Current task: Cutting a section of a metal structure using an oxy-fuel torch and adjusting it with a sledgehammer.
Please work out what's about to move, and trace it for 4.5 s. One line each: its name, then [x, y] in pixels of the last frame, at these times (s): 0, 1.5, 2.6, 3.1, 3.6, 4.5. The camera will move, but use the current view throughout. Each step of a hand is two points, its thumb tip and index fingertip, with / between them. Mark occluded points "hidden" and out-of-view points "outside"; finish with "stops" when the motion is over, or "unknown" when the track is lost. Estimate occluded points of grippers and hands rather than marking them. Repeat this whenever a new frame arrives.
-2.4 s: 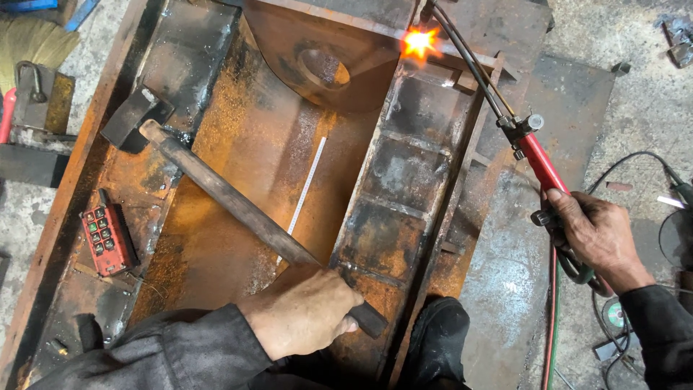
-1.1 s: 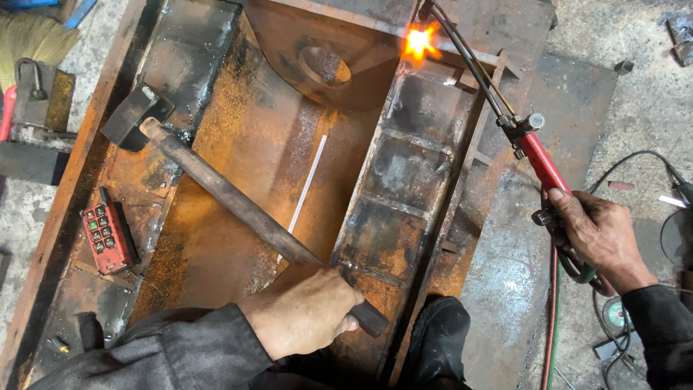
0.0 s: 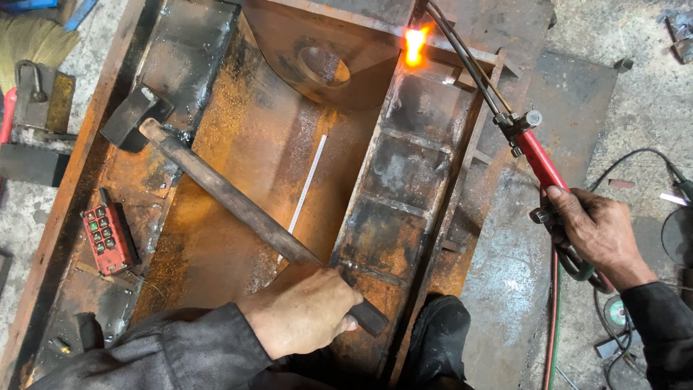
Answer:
oxy-fuel cutting torch with red handle: [518, 130] [499, 120] [525, 133] [502, 118] [526, 129] [502, 118]
right hand: [552, 192]/[550, 207] [533, 180]/[535, 198] [557, 195]/[555, 207] [538, 181]/[539, 192] [556, 192]/[556, 205] [537, 180]/[536, 192]

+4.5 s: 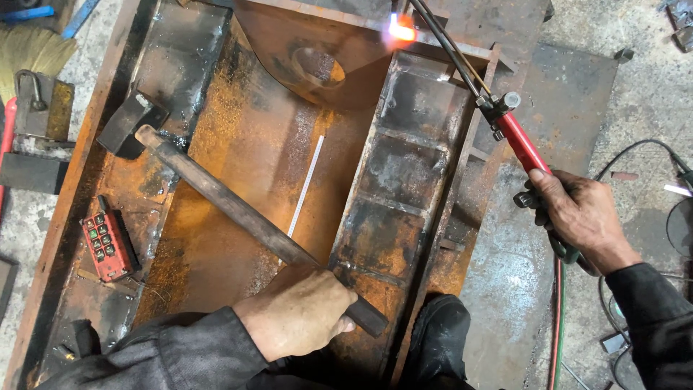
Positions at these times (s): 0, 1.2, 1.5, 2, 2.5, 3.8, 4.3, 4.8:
oxy-fuel cutting torch with red handle: [498, 112] [484, 165] [470, 155] [471, 159] [512, 227] [528, 217] [496, 211] hidden
sledgehammer with wooden handle: [219, 193] [202, 214] [202, 214] [202, 214] [202, 214] [202, 214] [208, 197] [201, 217]
left hand: [350, 330]/[333, 324] [495, 254]/[464, 242] [477, 239]/[458, 235] [479, 255]/[465, 247] [508, 249]/[508, 252] [526, 236]/[520, 235] [270, 225]/[218, 236] [257, 246]/[241, 256]
right hand: [535, 174]/[534, 185] [499, 234]/[477, 255] [483, 226]/[470, 236] [483, 233]/[469, 245] [516, 303]/[493, 292] [528, 271]/[499, 277] [494, 244]/[481, 252] [496, 274]/[498, 280]

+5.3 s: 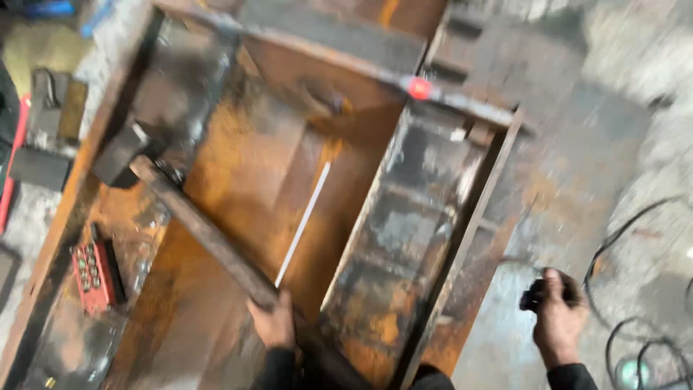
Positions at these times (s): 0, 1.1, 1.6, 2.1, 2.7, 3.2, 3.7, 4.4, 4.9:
sledgehammer with wooden handle: [217, 243] [335, 236] outside [665, 228] [560, 192] outside outside outside [552, 251]
right hand: [548, 276]/[542, 281] [327, 273]/[335, 268] [592, 329]/[614, 324] outside [491, 258]/[498, 259] outside [550, 266]/[554, 276] [555, 299]/[557, 298] [472, 303]/[469, 307]

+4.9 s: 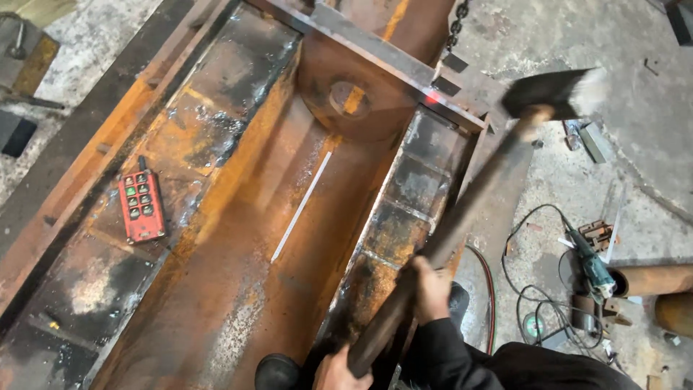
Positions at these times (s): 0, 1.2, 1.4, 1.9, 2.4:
sledgehammer with wooden handle: [466, 206] [416, 250] [404, 257] [415, 284] [386, 233]
right hand: [417, 258]/[413, 263] [397, 260]/[387, 262] [392, 260]/[379, 261] [411, 263]/[396, 264] [504, 269]/[488, 270]

